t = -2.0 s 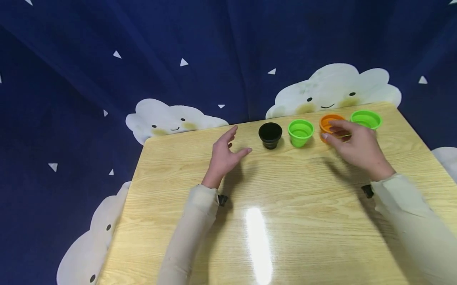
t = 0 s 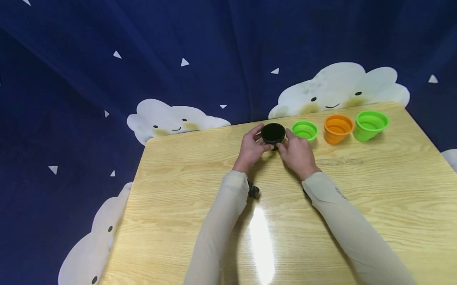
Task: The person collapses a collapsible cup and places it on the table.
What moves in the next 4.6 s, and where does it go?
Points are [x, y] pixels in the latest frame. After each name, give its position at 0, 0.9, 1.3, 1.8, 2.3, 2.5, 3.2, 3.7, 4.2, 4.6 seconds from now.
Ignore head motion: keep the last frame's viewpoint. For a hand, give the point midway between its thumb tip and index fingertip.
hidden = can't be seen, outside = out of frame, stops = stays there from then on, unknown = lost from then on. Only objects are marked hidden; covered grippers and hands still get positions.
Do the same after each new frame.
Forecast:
black collapsible cup: [273, 135] [271, 132] [270, 133] [273, 134] [276, 137] [276, 140] [280, 139] [282, 137] [274, 129] [275, 128]
left hand: [270, 135] [268, 132] [268, 136] [269, 136] [271, 136] [272, 135] [275, 135] [278, 149] [273, 136] [273, 138]
right hand: [283, 136] [278, 133] [278, 134] [280, 135] [285, 138] [287, 136] [286, 129] [289, 128] [287, 136] [284, 136]

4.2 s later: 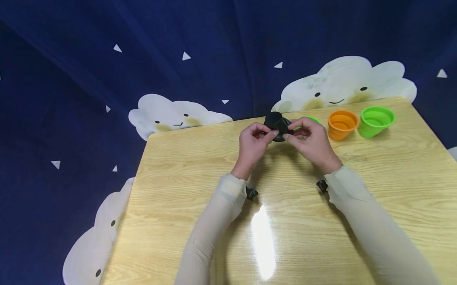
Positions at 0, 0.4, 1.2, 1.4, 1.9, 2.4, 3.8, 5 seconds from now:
left hand: [275, 133] [276, 134] [273, 125] [272, 124] [273, 127] [272, 128] [277, 125] [274, 123]
right hand: [290, 133] [287, 132] [290, 128] [293, 122] [292, 123] [295, 124] [289, 123] [293, 121]

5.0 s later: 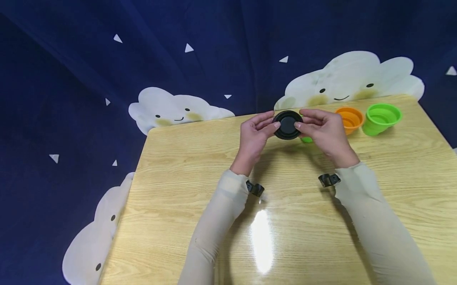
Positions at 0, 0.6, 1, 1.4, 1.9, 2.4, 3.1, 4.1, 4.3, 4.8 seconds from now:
black collapsible cup: [288, 124] [288, 124] [288, 122] [288, 121] [288, 120] [288, 120] [286, 123] [281, 129] [279, 130] [277, 133]
left hand: [278, 119] [282, 127] [281, 124] [281, 123] [282, 121] [282, 123] [281, 127] [277, 132] [276, 133] [274, 136]
right hand: [298, 118] [299, 118] [298, 115] [298, 115] [298, 119] [299, 122] [295, 125] [290, 132] [289, 133] [287, 137]

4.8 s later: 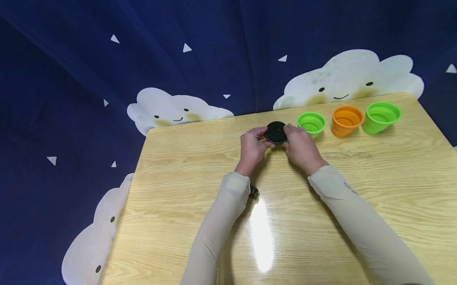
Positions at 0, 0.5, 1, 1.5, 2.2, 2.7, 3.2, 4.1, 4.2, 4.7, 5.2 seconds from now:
left hand: [273, 136] [273, 140] [273, 141] [273, 141] [284, 133] [299, 128] [305, 124] [304, 121] [305, 122] [305, 130] [305, 132]
right hand: [286, 136] [285, 143] [286, 145] [286, 144] [304, 138] [322, 131] [320, 126] [316, 122] [316, 121] [316, 125] [316, 131]

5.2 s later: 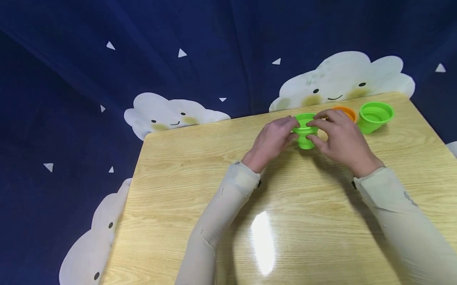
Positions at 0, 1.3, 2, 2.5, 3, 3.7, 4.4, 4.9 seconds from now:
small green collapsible cup: [306, 131] [310, 133] [305, 131] [300, 125] stops
right hand: [311, 132] [315, 124] [313, 121] [313, 129] [311, 130] [310, 130] [315, 121] [318, 122]

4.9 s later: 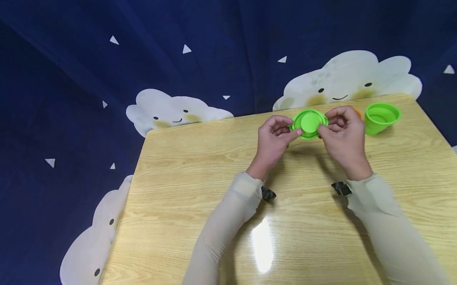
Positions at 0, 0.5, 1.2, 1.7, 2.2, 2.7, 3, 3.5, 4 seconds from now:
right hand: [324, 122] [321, 122] [316, 121] [318, 121] [313, 124] [319, 119] stops

